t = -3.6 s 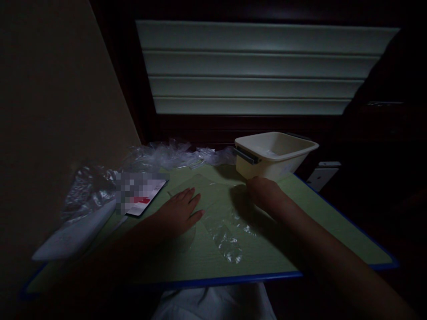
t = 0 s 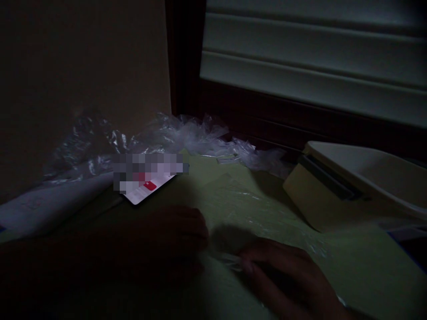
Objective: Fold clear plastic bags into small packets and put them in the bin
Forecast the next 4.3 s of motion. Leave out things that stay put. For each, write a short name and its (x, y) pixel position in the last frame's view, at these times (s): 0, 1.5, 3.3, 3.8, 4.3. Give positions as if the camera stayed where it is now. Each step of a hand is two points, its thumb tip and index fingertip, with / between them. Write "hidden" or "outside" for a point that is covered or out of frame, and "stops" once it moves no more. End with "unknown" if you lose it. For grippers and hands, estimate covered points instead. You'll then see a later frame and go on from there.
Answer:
clear plastic bag: (254, 236) (255, 229) (268, 241) (274, 263) (258, 247)
right hand: (246, 264)/(236, 271) (229, 280)/(216, 252) (251, 307)/(235, 309) unknown

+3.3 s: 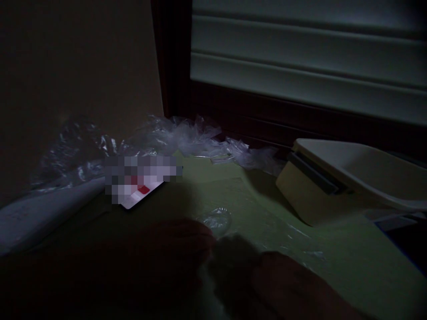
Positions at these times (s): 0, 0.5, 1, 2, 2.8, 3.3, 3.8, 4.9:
clear plastic bag: (257, 238) (261, 259) (247, 245) (241, 247) (246, 233) (243, 235) (235, 240) (252, 253)
left hand: (207, 278)/(211, 265) (212, 286)/(213, 266) (210, 279)/(215, 261) (207, 275)/(210, 266) (208, 283)/(205, 279) unknown

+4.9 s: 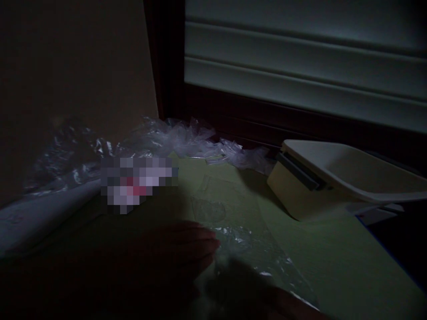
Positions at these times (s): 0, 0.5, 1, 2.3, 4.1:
clear plastic bag: (244, 247) (245, 255) (234, 243) (233, 235) (227, 231)
left hand: (202, 288)/(217, 261) (203, 296)/(219, 268) (202, 299)/(217, 276) (205, 297)/(218, 280) (209, 286)/(215, 279)

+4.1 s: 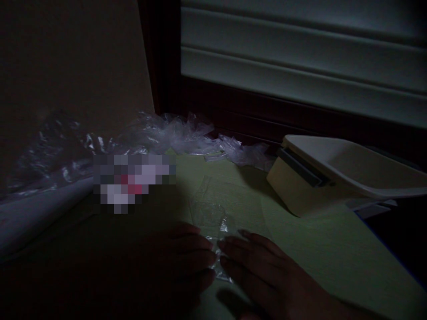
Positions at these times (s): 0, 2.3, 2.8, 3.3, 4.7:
clear plastic bag: (227, 229) (237, 239) (240, 249) (236, 239) (235, 239)
left hand: (209, 287)/(214, 279) (206, 303)/(225, 273) (204, 303)/(223, 273) (206, 310)/(220, 282) (207, 308)/(221, 282)

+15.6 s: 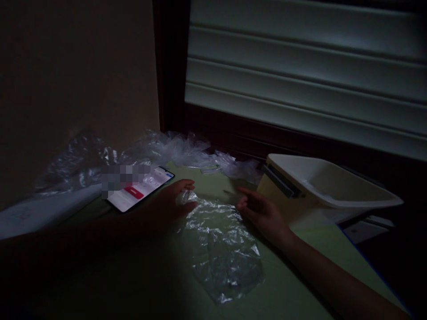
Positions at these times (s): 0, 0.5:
left hand: (196, 202)/(195, 186) (194, 205)/(193, 207)

